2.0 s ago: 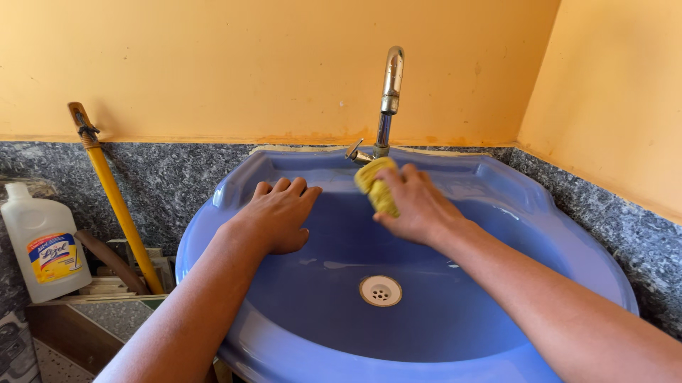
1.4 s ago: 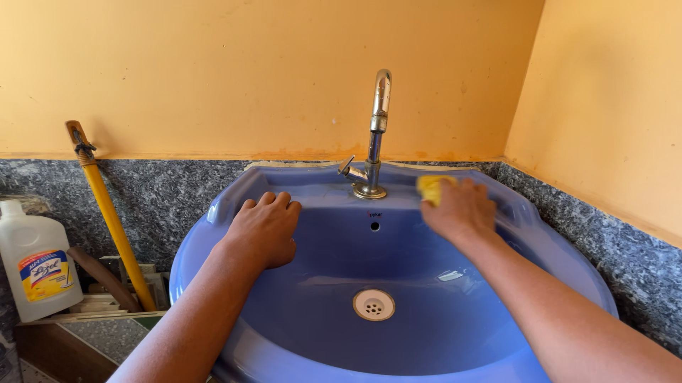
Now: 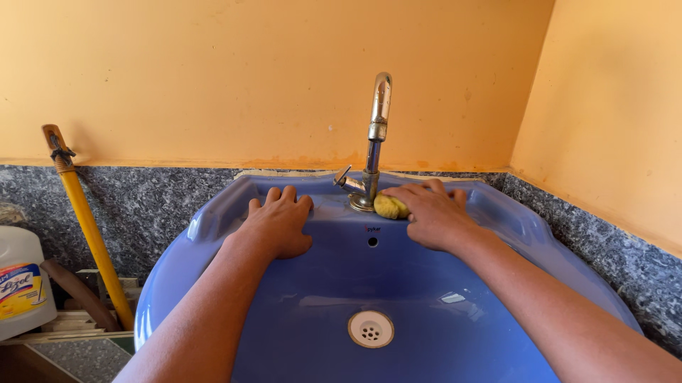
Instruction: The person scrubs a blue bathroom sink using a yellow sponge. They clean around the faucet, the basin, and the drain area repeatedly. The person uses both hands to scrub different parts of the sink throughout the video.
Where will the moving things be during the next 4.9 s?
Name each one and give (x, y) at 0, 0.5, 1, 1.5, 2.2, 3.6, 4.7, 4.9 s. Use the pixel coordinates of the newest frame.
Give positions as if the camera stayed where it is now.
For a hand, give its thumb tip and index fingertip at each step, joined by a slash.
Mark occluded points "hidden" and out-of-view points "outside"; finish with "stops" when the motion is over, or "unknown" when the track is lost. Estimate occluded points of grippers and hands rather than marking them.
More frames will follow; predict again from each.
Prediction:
yellow sponge: (392, 205) (378, 211) (361, 218) (265, 201) (327, 217) (254, 197) stops
left hand: (303, 243)/(305, 210) (339, 231)/(321, 198) (363, 237)/(356, 191) (271, 212)/(275, 197) (319, 225)/(329, 205) (246, 196)/(244, 190) (247, 198)/(252, 188) (251, 194)/(255, 182)
right hand: (420, 226)/(387, 195) (392, 225)/(374, 199) (370, 227)/(361, 202) (414, 205)/(419, 194) (404, 223)/(407, 210) (398, 225)/(404, 217) (402, 239)/(402, 219) (403, 244)/(408, 222)

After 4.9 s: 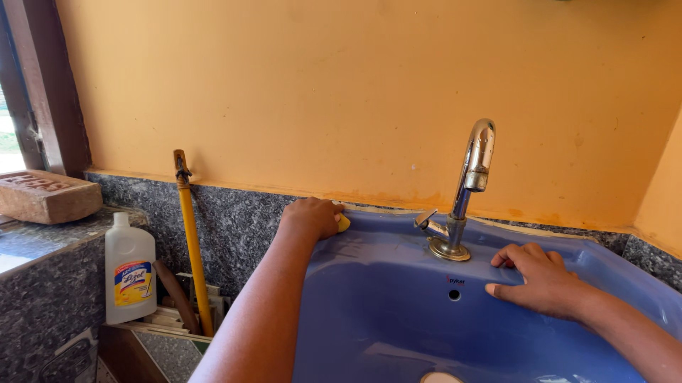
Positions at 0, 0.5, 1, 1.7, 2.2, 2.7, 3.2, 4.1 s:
yellow sponge: (340, 222) (331, 233) (327, 236) (341, 226) (327, 236) (305, 279) (305, 344) outside
left hand: (338, 218)/(343, 206) (327, 235)/(330, 222) (328, 255)/(320, 226) (337, 224)/(345, 213) (325, 243)/(331, 220) (300, 301)/(308, 250) (352, 374)/(314, 301) outside
right hand: (493, 293)/(499, 268) (497, 292)/(498, 263) (499, 305)/(498, 264) (492, 295)/(496, 269) (502, 299)/(498, 265) (523, 357)/(515, 328) (585, 377)/(582, 366) outside

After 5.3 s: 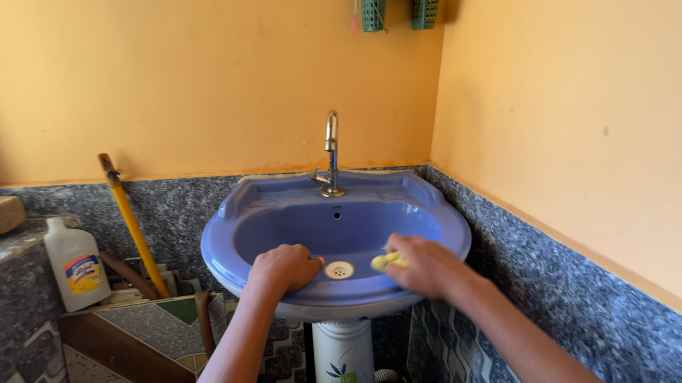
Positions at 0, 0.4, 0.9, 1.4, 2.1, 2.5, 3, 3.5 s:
yellow sponge: (390, 261) (379, 272) (408, 262) (435, 249) (445, 244) (435, 217) (438, 227) (359, 274)
left hand: (322, 260)/(304, 265) (323, 262)/(303, 267) (319, 237)/(299, 222) (325, 238)/(303, 223) (351, 254)/(330, 241) (352, 241)/(327, 229) (347, 235)/(322, 234) (306, 234)/(302, 249)
right hand: (388, 267)/(396, 261) (386, 283)/(378, 269) (411, 271)/(404, 258) (437, 258)/(428, 247) (452, 253)/(440, 241) (434, 225)/(428, 208) (429, 232)/(428, 226) (353, 289)/(361, 261)

